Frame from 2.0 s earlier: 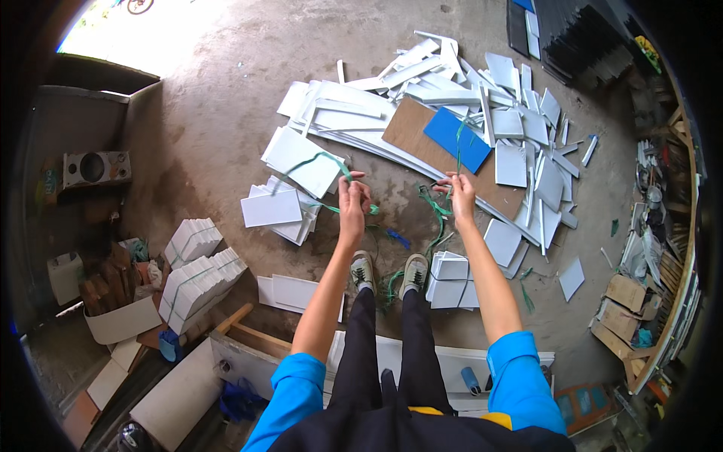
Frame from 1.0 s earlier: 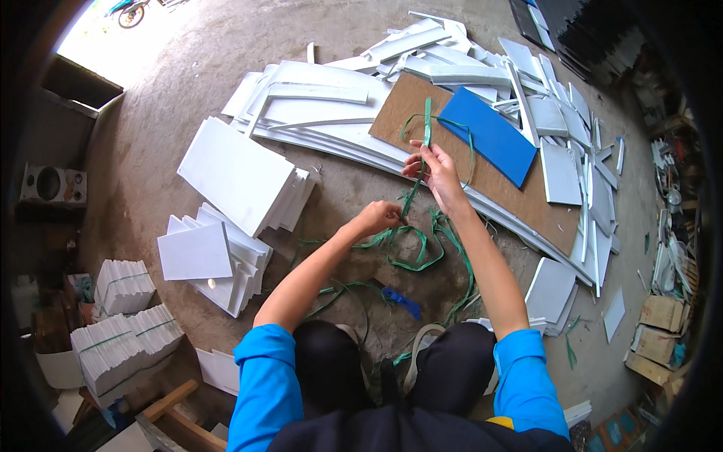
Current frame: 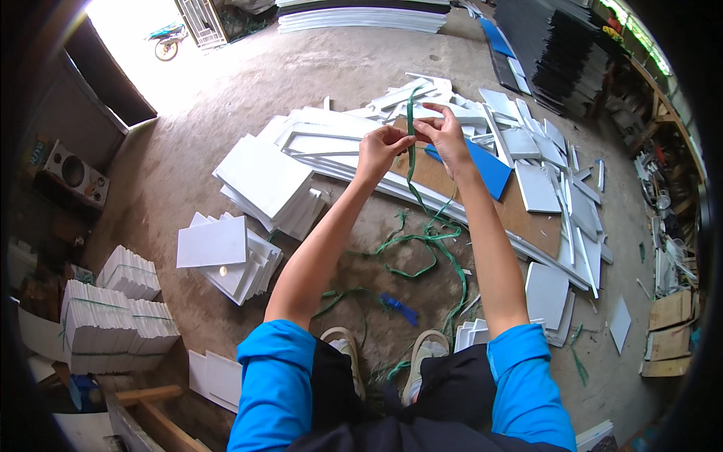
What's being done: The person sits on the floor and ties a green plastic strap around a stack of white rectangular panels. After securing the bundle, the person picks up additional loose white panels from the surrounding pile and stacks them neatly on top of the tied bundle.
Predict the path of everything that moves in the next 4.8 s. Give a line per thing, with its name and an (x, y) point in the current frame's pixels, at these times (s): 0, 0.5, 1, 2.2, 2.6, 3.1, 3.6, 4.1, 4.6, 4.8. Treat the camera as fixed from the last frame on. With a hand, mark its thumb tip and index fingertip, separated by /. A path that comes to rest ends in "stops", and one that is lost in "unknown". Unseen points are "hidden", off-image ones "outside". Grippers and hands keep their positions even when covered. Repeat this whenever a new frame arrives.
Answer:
green plastic strap: (411, 158) (409, 165) (406, 174) (401, 172) (401, 172) (401, 170) (400, 171) (406, 168) (404, 190) (415, 188)
left hand: (413, 139)/(406, 139) (414, 148)/(409, 148) (413, 159)/(411, 160) (408, 156)/(405, 156) (407, 150)/(408, 152) (404, 147)/(406, 146) (407, 145)/(405, 146) (380, 138)/(382, 143) (380, 184)/(367, 183) (353, 178)/(348, 184)
right hand: (418, 121)/(424, 107) (413, 136)/(425, 108) (425, 123)/(440, 106) (415, 134)/(428, 111) (413, 140)/(424, 112) (411, 143)/(422, 111) (412, 144)/(424, 114) (438, 147)/(454, 134) (454, 163)/(456, 144) (477, 160)/(480, 144)

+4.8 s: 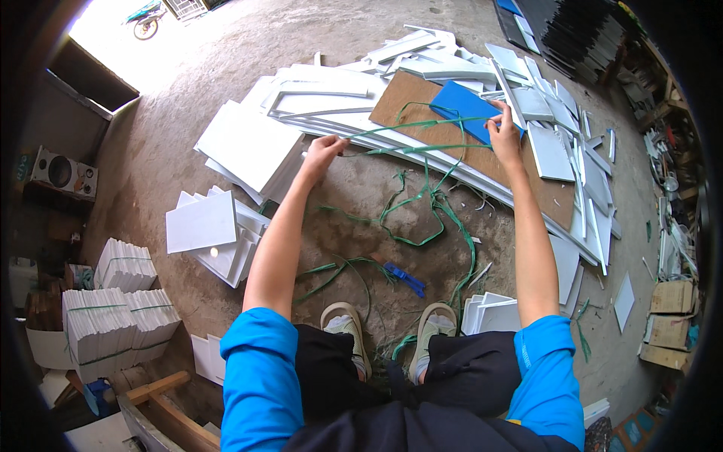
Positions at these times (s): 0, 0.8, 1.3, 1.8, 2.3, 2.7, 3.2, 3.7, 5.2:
green plastic strap: (420, 149) (421, 143) (397, 145) (405, 148) (387, 176) (380, 175) (382, 193) (396, 172) (363, 138)
left hand: (348, 139)/(344, 146) (376, 115)/(373, 123) (385, 128)/(403, 146) (402, 127)/(406, 137) (423, 136)/(416, 145) (412, 128)/(410, 146) (418, 134)/(421, 125) (419, 125)/(421, 130) (418, 117)/(417, 110)
right hand: (490, 120)/(494, 103) (442, 132)/(435, 117) (422, 146)/(412, 127) (439, 125)/(447, 108) (438, 139)/(444, 136) (434, 132)/(440, 130) (425, 134)/(432, 137) (427, 122)/(427, 104) (425, 114)/(441, 93)

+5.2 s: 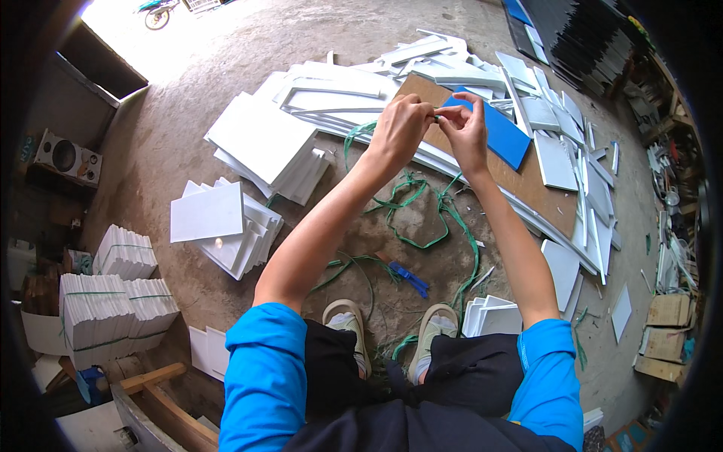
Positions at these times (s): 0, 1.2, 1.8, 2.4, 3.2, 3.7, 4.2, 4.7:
green plastic strap: (378, 136) (389, 169) (393, 183) (399, 186) (409, 179) (399, 161) (400, 152) (418, 168)
left hand: (433, 119)/(432, 112) (427, 118)/(427, 115) (419, 121)/(421, 119) (428, 123)/(424, 118) (419, 128)/(414, 141) (406, 112)/(406, 120) (390, 90)/(388, 102) (415, 135)/(414, 144)
right hand: (439, 116)/(456, 97) (437, 117)/(452, 97) (432, 122)/(444, 95) (447, 119)/(457, 102) (419, 133)/(419, 153) (417, 127)/(417, 145) (400, 156)/(398, 166) (422, 144)/(418, 147)

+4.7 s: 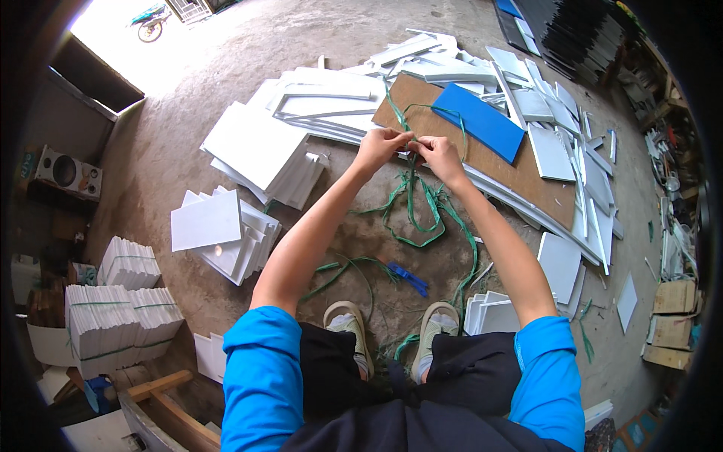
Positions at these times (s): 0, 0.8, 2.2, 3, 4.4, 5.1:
green plastic strap: (411, 167) (396, 156) (412, 187) (413, 206) (387, 199) (413, 196)
left hand: (406, 135)/(406, 143) (267, 119)/(287, 140) (395, 183)/(385, 182) (300, 208)/(301, 208) (388, 130)/(393, 143) (418, 159)/(404, 169)
right hand: (413, 143)/(410, 146) (517, 192)/(523, 204) (435, 188)/(434, 191) (537, 206)/(537, 209) (419, 243)/(415, 229) (432, 135)/(423, 139)

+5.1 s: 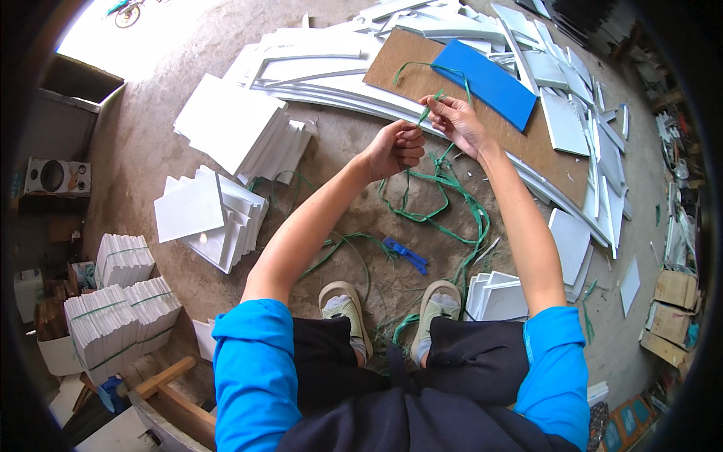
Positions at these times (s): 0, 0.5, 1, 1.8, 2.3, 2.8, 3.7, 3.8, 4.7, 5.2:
green plastic strap: (409, 169) (401, 142) (401, 133) (403, 124) (412, 146) (408, 151) (376, 180) (372, 179) (391, 178) (393, 186)
green plastic strap: (448, 149) (448, 149) (452, 130) (454, 162) (453, 231) (437, 239) (409, 217) (409, 215) (426, 196) (432, 196)
left hand: (415, 126)/(398, 138) (405, 107)/(396, 107) (395, 84)/(386, 80) (389, 71)/(391, 68) (420, 88)/(391, 72) (413, 90)/(405, 92) (416, 101)/(411, 117) (413, 102)/(408, 117) (420, 119)/(426, 114) (412, 140)/(425, 125)
right hand: (431, 99)/(420, 104) (437, 94)/(433, 98) (438, 100)/(439, 99) (410, 85)/(407, 78) (440, 88)/(432, 84) (437, 74)/(423, 78) (440, 95)/(440, 77) (438, 100)/(443, 74) (423, 136)/(426, 134) (431, 138)/(433, 139)

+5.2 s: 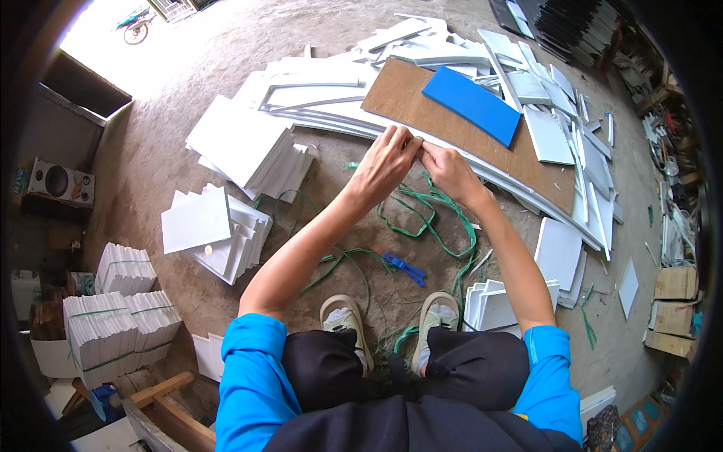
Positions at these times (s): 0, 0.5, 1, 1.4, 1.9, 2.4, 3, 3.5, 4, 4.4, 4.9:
green plastic strap: (390, 198) (391, 180) (388, 181) (388, 183) stops
left hand: (406, 155)/(416, 141) (409, 140)/(410, 146) (407, 145)/(409, 151) (411, 148)/(412, 157) (418, 144)/(412, 138) (417, 135)/(415, 125) (414, 130)/(412, 124) (415, 131)/(414, 126) (417, 136)/(419, 134) (414, 133)/(414, 129) (412, 129)/(406, 120)
right hand: (423, 153)/(425, 154) (424, 139)/(422, 116) (421, 148)/(425, 129) (421, 155)/(435, 153) (429, 137)/(447, 130) (433, 125)/(450, 117) (432, 130)/(444, 121) (432, 131)/(442, 118) (436, 129)/(445, 118) (431, 130)/(438, 117) (430, 130)/(439, 118)

